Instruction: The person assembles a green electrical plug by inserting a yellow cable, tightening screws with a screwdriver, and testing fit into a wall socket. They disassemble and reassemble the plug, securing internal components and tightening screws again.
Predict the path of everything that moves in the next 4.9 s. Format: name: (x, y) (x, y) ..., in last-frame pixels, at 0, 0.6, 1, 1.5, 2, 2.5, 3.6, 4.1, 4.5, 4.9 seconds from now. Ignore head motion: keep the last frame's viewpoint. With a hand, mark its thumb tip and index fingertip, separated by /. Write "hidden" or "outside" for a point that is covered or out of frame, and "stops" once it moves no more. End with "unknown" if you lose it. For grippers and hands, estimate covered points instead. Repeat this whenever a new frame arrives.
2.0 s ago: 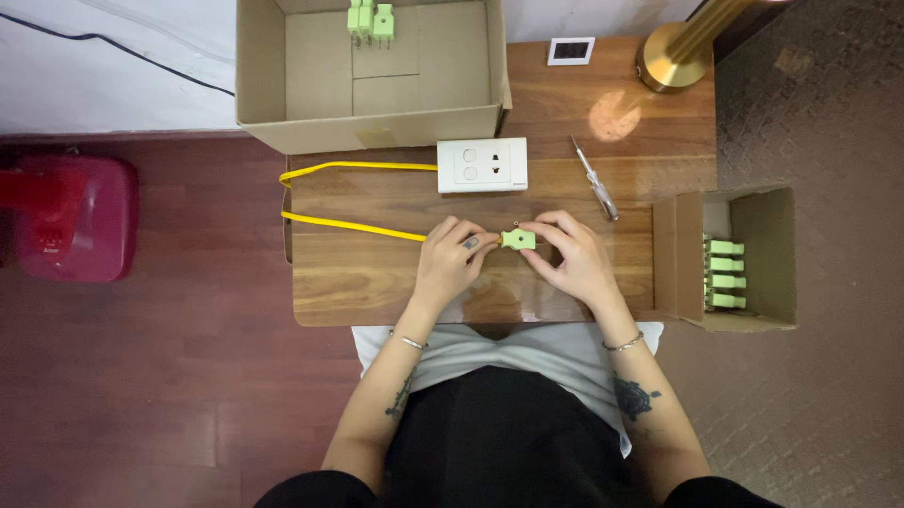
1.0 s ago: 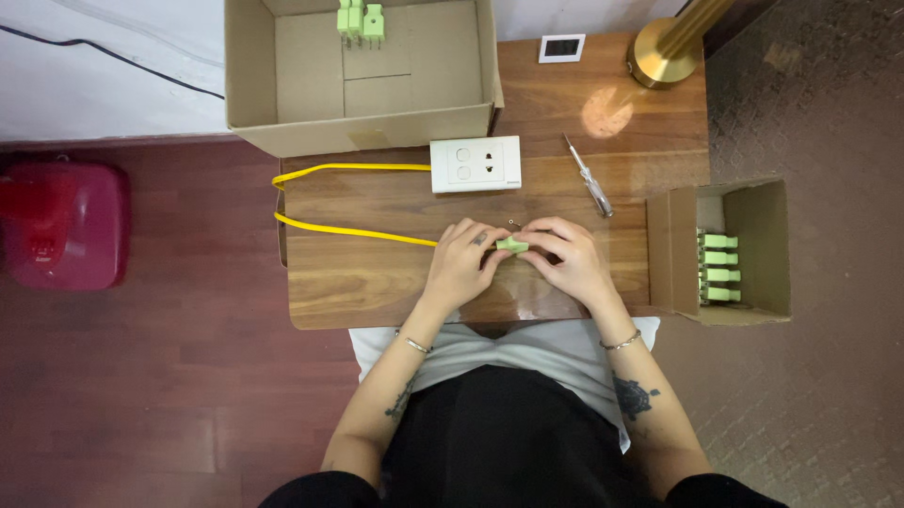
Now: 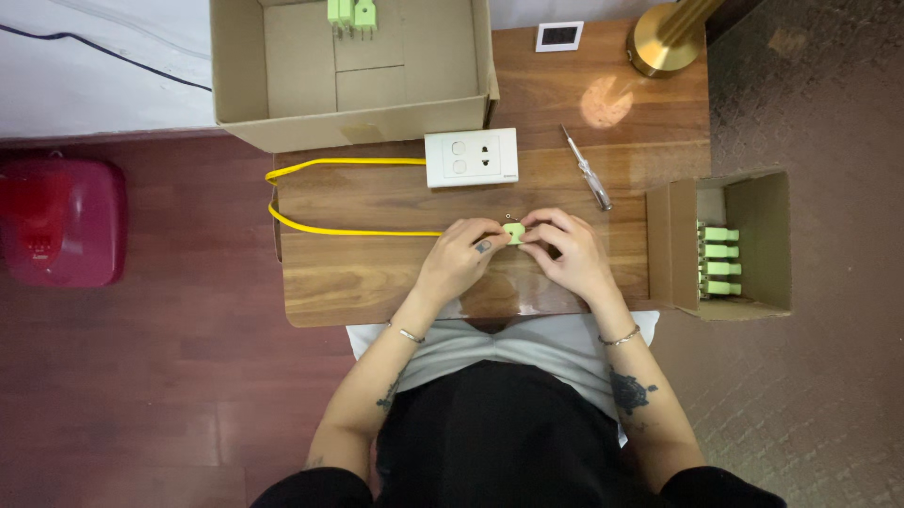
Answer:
left hand: (503, 241)/(506, 242) (502, 233)/(503, 232) (493, 222)/(493, 225) (493, 219)/(490, 217) (493, 221)/(488, 217) (507, 240)/(501, 235) (508, 245)/(506, 237) (501, 242)/(500, 238) (496, 250)/(500, 246) (496, 249)/(502, 243)
right hand: (523, 245)/(524, 241) (514, 244)/(514, 226) stops

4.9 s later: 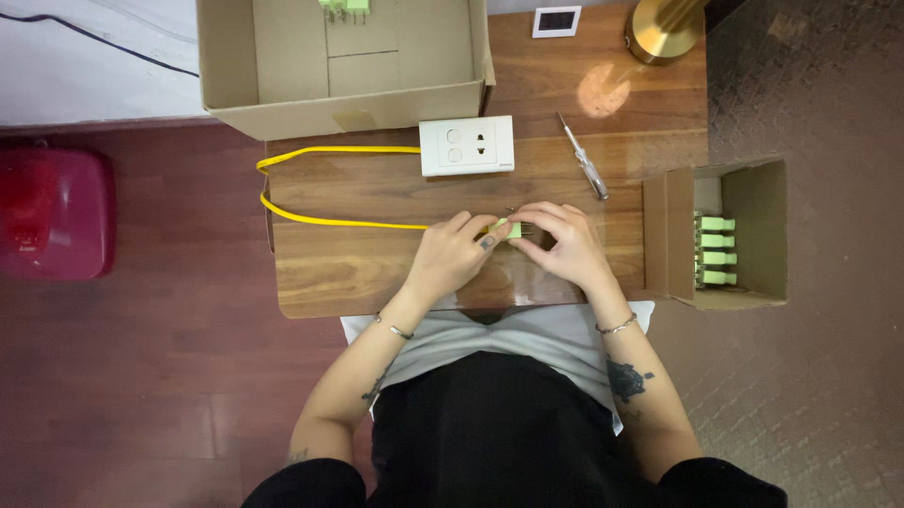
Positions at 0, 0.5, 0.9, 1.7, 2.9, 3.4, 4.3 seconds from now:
green electrical plug: (511, 229) (498, 209) (497, 196) stops
clear-handled screwdriver: (582, 158) (582, 158) (582, 158) (582, 158) (583, 186) (543, 224) (538, 221)
left hand: (492, 240)/(498, 234) (497, 223)/(494, 206) (498, 210)/(494, 198) stops
right hand: (513, 239)/(510, 221) (529, 213)/(526, 202) (515, 212)/(515, 205) (508, 208)/(515, 209) (582, 197)/(594, 193) (553, 239)/(554, 232) (547, 231)/(553, 209)

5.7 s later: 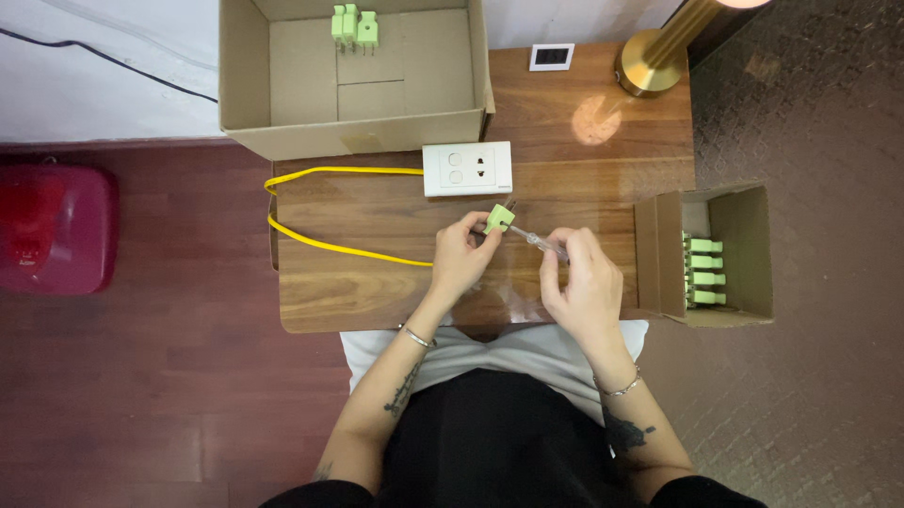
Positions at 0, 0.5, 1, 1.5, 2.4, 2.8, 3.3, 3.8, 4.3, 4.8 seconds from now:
right hand: (549, 253)/(549, 243) (541, 257)/(542, 235) (547, 252)/(547, 233) (555, 247)/(545, 238) (538, 246)/(554, 250) (537, 252)/(546, 247) (526, 248)/(548, 255) (536, 249)/(545, 247) (529, 238)/(551, 246) (529, 241)/(551, 256)

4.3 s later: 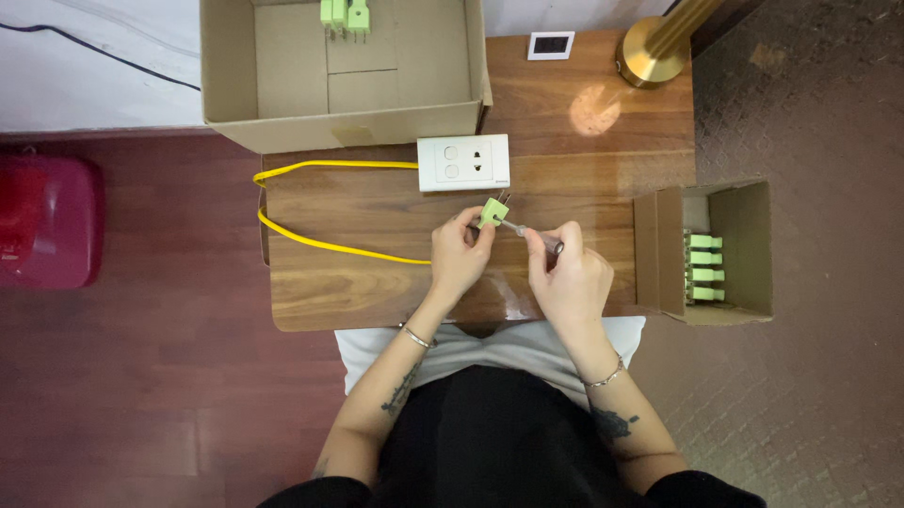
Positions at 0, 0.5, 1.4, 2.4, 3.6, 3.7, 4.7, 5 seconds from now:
green electrical plug: (493, 212) (494, 213) (494, 213) (500, 214) (489, 150) (486, 152) (481, 155) (479, 155)
yellow cable: (315, 244) (315, 244) (315, 244) (316, 243) (316, 185) stops
clear-handled screwdriver: (525, 233) (525, 237) (566, 196) (563, 189) stops
left hand: (488, 228)/(489, 215) (488, 229)/(488, 217) (490, 228)/(489, 215) (494, 233)/(493, 221) (468, 184)/(447, 155) stops
right hand: (527, 235)/(550, 243) (527, 238)/(549, 253) (572, 212)/(584, 215) (514, 233)/(505, 222) (482, 158)/(489, 141) (477, 162)/(485, 143) (468, 166)/(479, 144) (467, 166)/(478, 144)

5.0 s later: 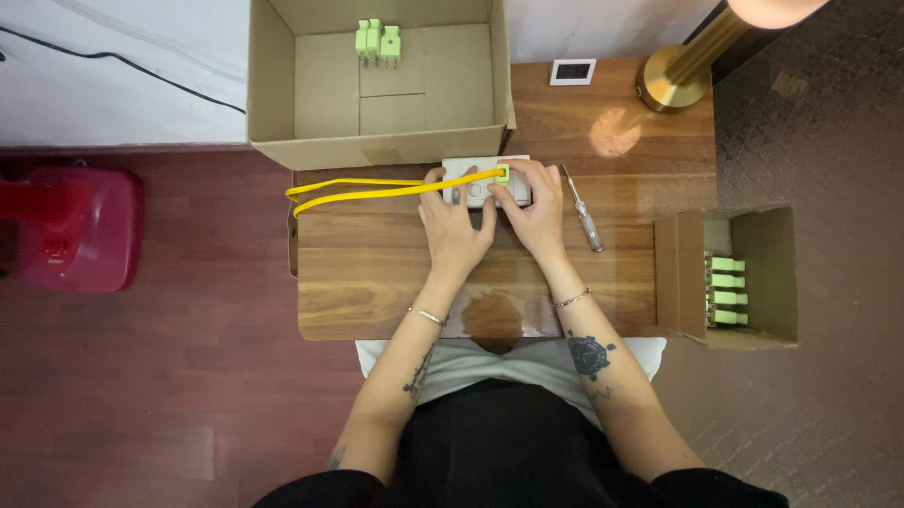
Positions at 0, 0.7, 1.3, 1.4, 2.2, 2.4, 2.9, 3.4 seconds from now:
left hand: (492, 200)/(474, 170) (491, 199)/(475, 171) (492, 198)/(474, 172) (492, 198)/(474, 172) (470, 182)/(450, 162) (472, 183)/(451, 162) (471, 184)/(454, 164) (470, 184)/(458, 166)

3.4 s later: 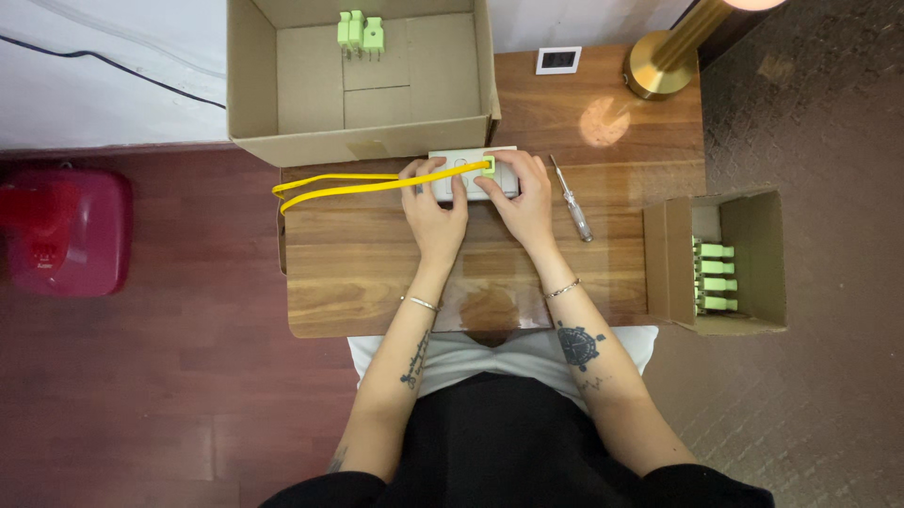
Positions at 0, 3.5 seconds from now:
left hand: (456, 177)/(443, 159) (481, 195)/(460, 167)

